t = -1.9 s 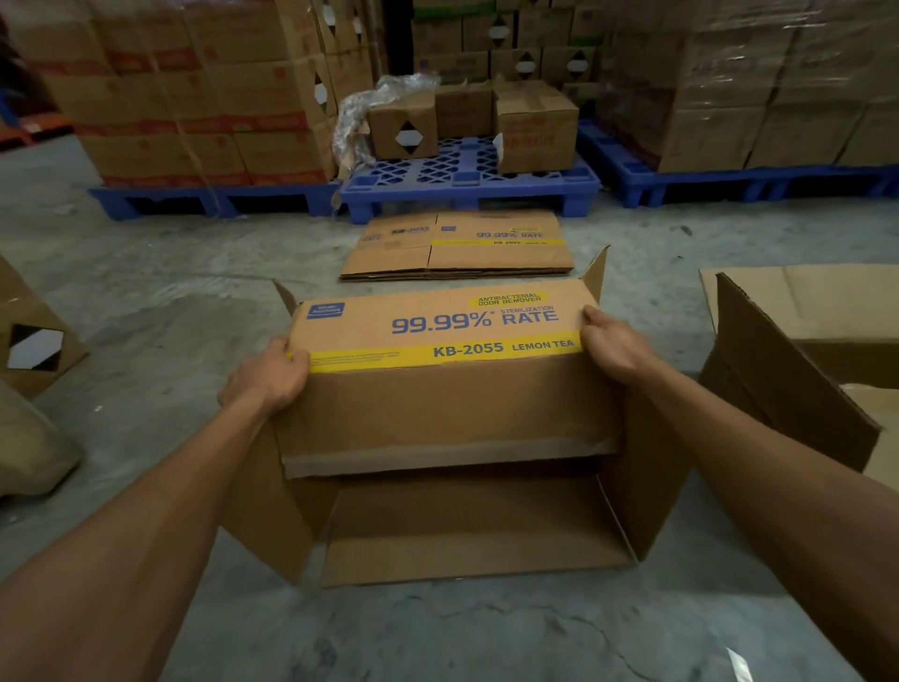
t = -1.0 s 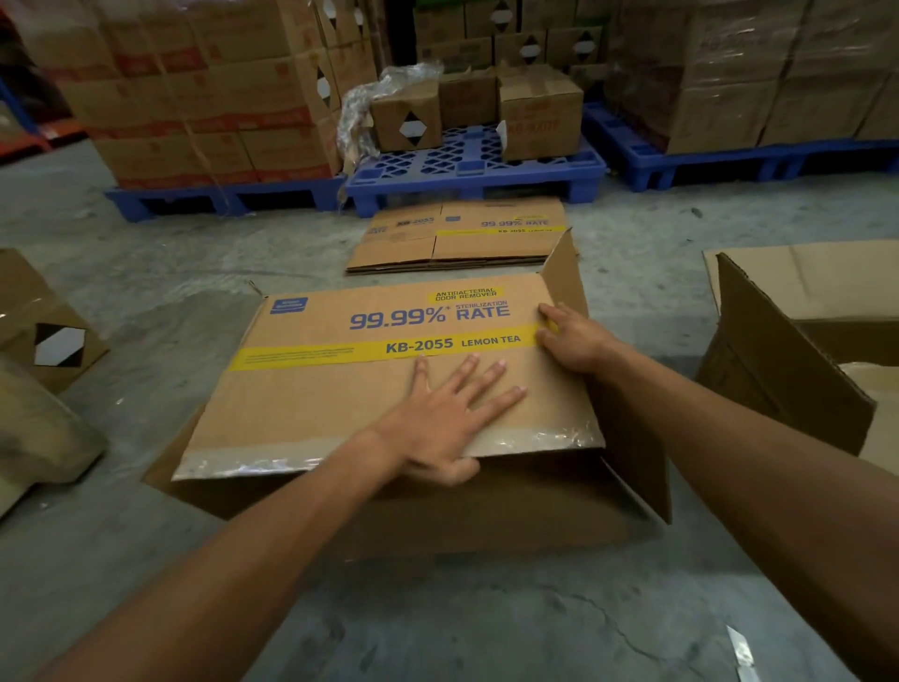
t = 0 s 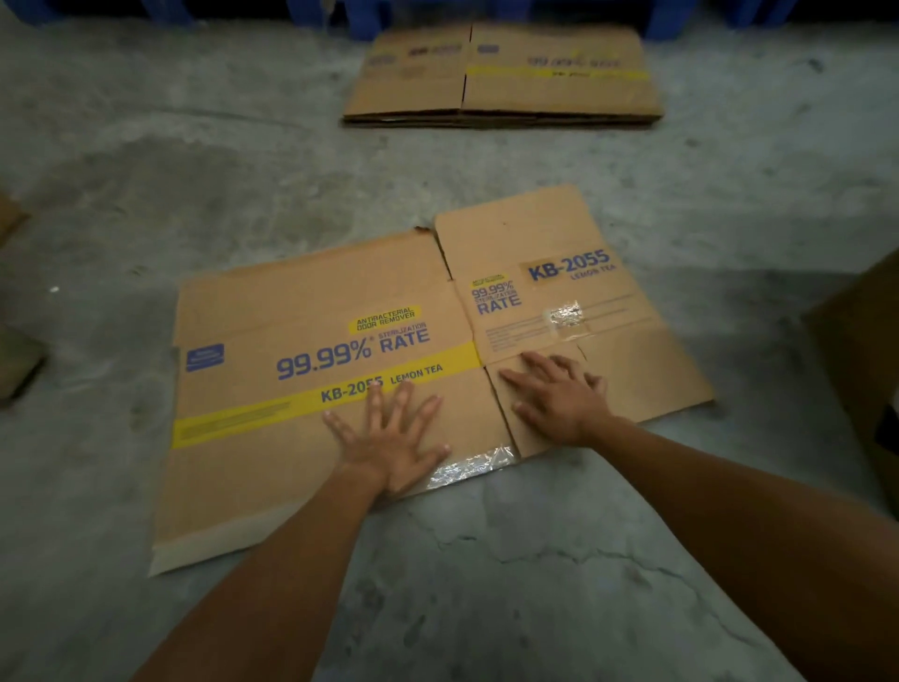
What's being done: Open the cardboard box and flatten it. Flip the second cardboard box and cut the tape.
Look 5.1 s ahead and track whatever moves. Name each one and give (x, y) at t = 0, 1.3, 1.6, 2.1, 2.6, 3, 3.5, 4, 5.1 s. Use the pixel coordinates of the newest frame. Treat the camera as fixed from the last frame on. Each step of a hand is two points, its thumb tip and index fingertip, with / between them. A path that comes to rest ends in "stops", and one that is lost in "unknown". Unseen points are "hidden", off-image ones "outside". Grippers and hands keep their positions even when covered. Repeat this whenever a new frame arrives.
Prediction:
cardboard box with yellow stripe: (421, 359) (510, 291) stops
cardboard box with gray stripe: (857, 352) (857, 352) outside outside outside outside outside outside outside
left hand: (451, 443)/(437, 393) (785, 480)/(738, 427) outside (861, 332)/(807, 332) outside/(890, 239) (888, 207)/(882, 239) (879, 297)/(842, 274) outside/(885, 188) outside
right hand: (515, 400)/(505, 367) (816, 479)/(798, 470) outside outside outside outside outside outside outside

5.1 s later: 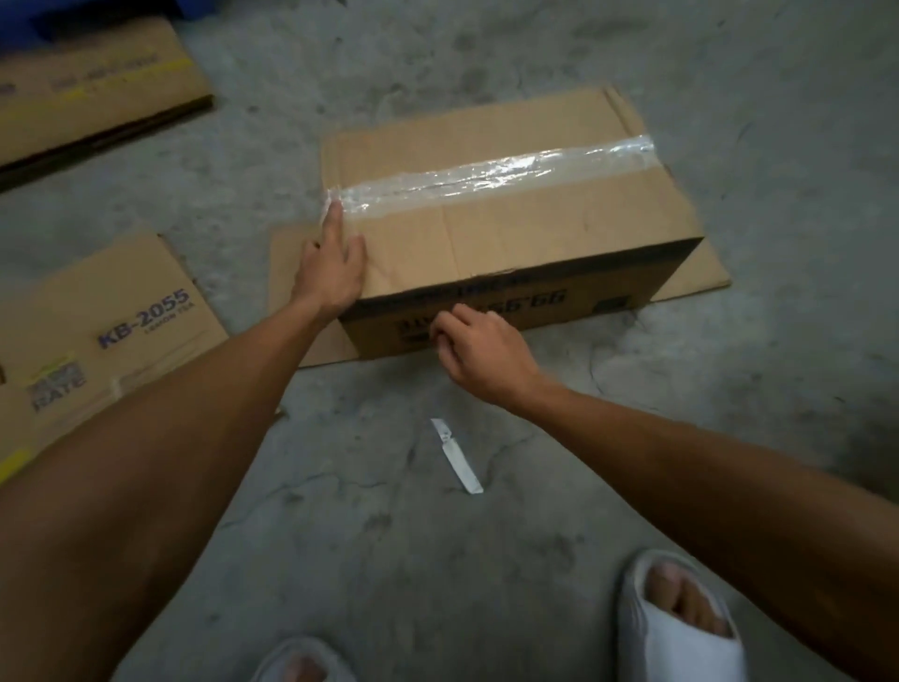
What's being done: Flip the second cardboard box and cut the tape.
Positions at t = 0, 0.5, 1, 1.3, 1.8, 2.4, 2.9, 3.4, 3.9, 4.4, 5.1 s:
white-handled cutter blade: (457, 456) (447, 454) (520, 245) (596, 174) (645, 173) (439, 169) (338, 192) (326, 199) hidden hidden hidden
left hand: (358, 231)/(331, 200) (357, 231)/(331, 201) (360, 225)/(332, 197) (358, 225)/(332, 194) (337, 224)/(333, 209) (348, 219)/(318, 190) (326, 223)/(304, 204) (317, 219)/(324, 215) (319, 216)/(323, 215) (332, 237)/(352, 194) (471, 221)/(454, 187)
right hand: (439, 338)/(438, 333) (446, 460)/(454, 425) (520, 248)/(525, 266) (602, 189)/(612, 187) (651, 179)/(664, 184) (467, 181)/(434, 160) (335, 179)/(332, 185) (327, 182)/(321, 193) (342, 196)/(350, 209) (402, 190)/(403, 203) (490, 182)/(482, 192)

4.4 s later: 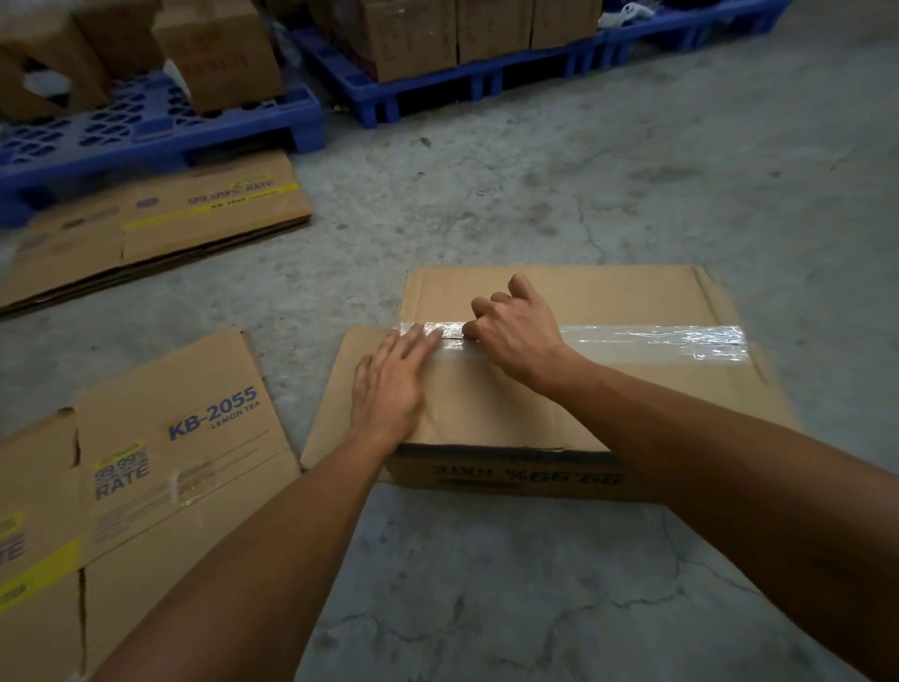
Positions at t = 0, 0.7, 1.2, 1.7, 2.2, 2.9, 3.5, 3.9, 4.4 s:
cardboard box with gray stripe: (576, 373) (567, 377) (559, 370) (552, 368) (513, 363) (510, 362) (523, 364) stops
white-handled cutter blade: hidden hidden hidden hidden hidden (775, 404) (718, 359) (710, 355) (710, 375)
left hand: (409, 364)/(433, 325) (547, 363)/(531, 327) (537, 364)/(517, 326) (538, 360)/(522, 323) (523, 342)/(505, 322) (561, 344)/(573, 314) (655, 383)/(663, 358) (653, 385)/(664, 355) (649, 385)/(656, 360)
right hand: (482, 327)/(480, 336) (567, 327)/(557, 333) (564, 323)/(552, 328) (646, 330)/(630, 319) (606, 332)/(599, 342) (798, 404)/(771, 400) (734, 365)/(723, 347) (727, 361)/(712, 346) (729, 375)/(708, 361)

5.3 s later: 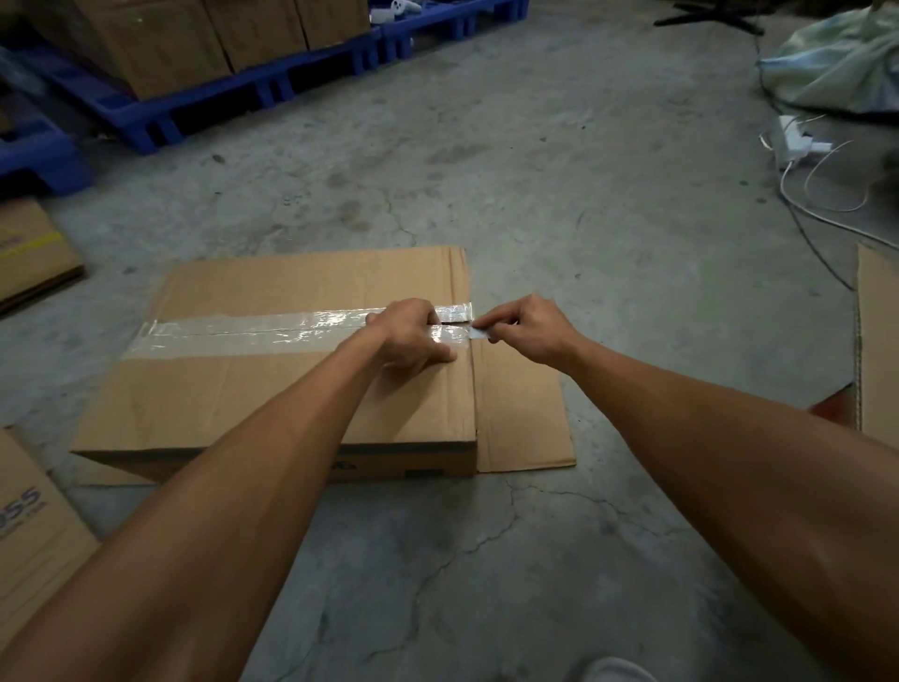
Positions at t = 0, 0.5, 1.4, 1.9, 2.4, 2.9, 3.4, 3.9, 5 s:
cardboard box with gray stripe: (295, 366) (298, 355) (427, 355) (474, 359) (294, 371) (287, 374) (308, 341) (299, 318) (303, 320)
white-handled cutter blade: (480, 335) (488, 296) (488, 310) (549, 325) (313, 296) (313, 326) hidden hidden (413, 350)
left hand: (459, 353)/(437, 327) (417, 304)/(410, 276) (348, 427)/(330, 456) (364, 339)/(337, 310) (204, 405)/(162, 389) (296, 459)/(251, 374) (353, 399)/(293, 336) (357, 379)/(296, 321) (326, 371)/(295, 331)
right hand: (492, 328)/(474, 323) (498, 298)/(487, 301) (494, 317)/(515, 317) (552, 340)/(559, 343) (319, 294)/(325, 296) (318, 316)/(321, 316) (328, 298)/(319, 299) (365, 317)/(355, 323) (414, 330)/(419, 324)

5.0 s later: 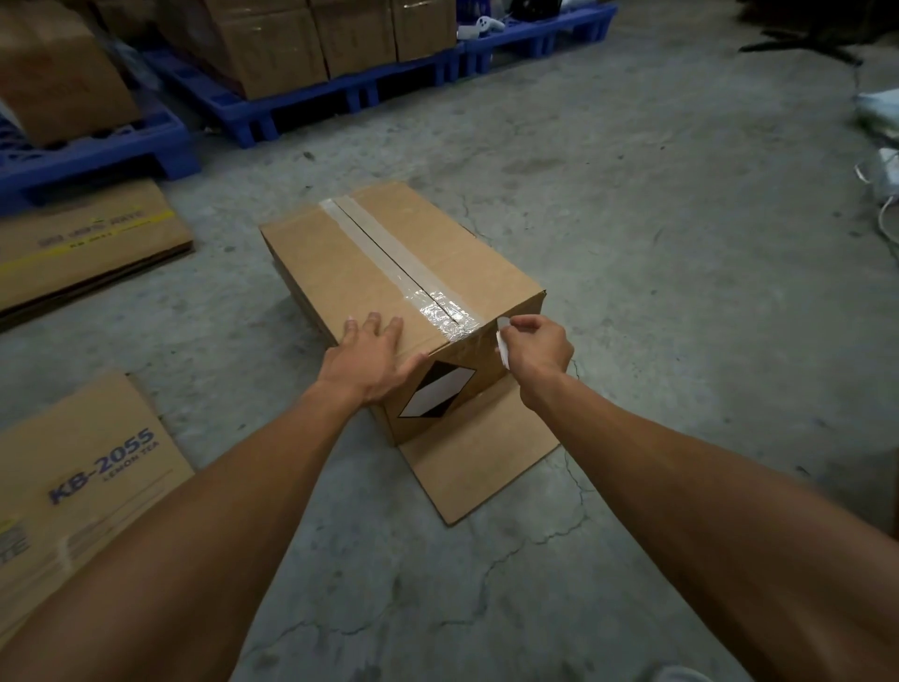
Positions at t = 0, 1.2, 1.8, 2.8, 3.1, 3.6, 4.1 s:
white-handled cutter blade: (503, 342) (480, 342) (487, 340) (470, 317) (458, 315) (472, 341) (487, 369)
left hand: (425, 351)/(396, 312) (425, 351)/(397, 313) (426, 351)/(397, 330) (428, 348)/(397, 331) (425, 346)/(395, 321) (429, 345)/(418, 337) (416, 343)/(421, 339)
right hand: (507, 322)/(511, 318) (484, 335)/(483, 332) (484, 331)/(482, 330) (477, 318)/(467, 307) (467, 312)/(457, 305) (472, 341)/(469, 333) (480, 370)/(479, 361)

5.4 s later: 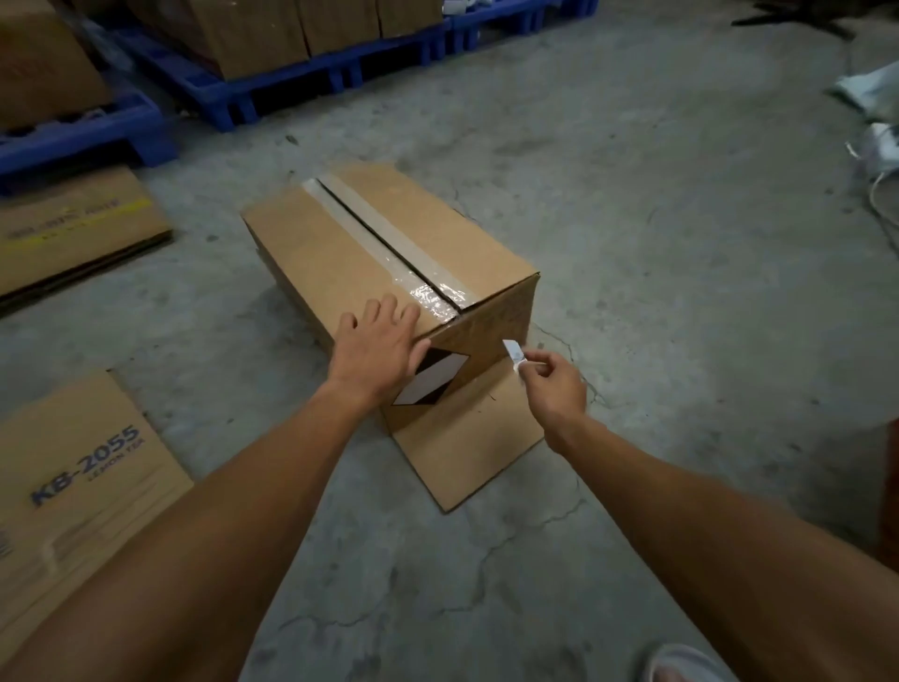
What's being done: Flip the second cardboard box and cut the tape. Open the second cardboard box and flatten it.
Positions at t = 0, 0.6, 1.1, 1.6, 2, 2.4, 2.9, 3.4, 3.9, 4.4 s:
cardboard box with gray stripe: (393, 288) (402, 290) (390, 297) (362, 306) (396, 303) (392, 314) (391, 351) (391, 302) (393, 313) (405, 353)
white-handled cutter blade: (517, 357) (577, 500) stops
left hand: (426, 337)/(403, 321) (452, 320)/(452, 303) (378, 267)/(354, 270) (226, 373)/(178, 362) (348, 425)/(361, 424) (310, 340)/(310, 332) (341, 363)/(298, 324) (298, 285)/(303, 271) (201, 308)/(172, 292) (248, 362)/(228, 370)
right hand: (524, 363)/(522, 357) (575, 481)/(582, 484) (422, 311)/(409, 306) (323, 330)/(332, 322) (342, 329)/(366, 319) (377, 342)/(367, 333) (403, 346)/(420, 359) (440, 300)/(451, 299) (531, 262)/(550, 237) (539, 293)/(548, 283)

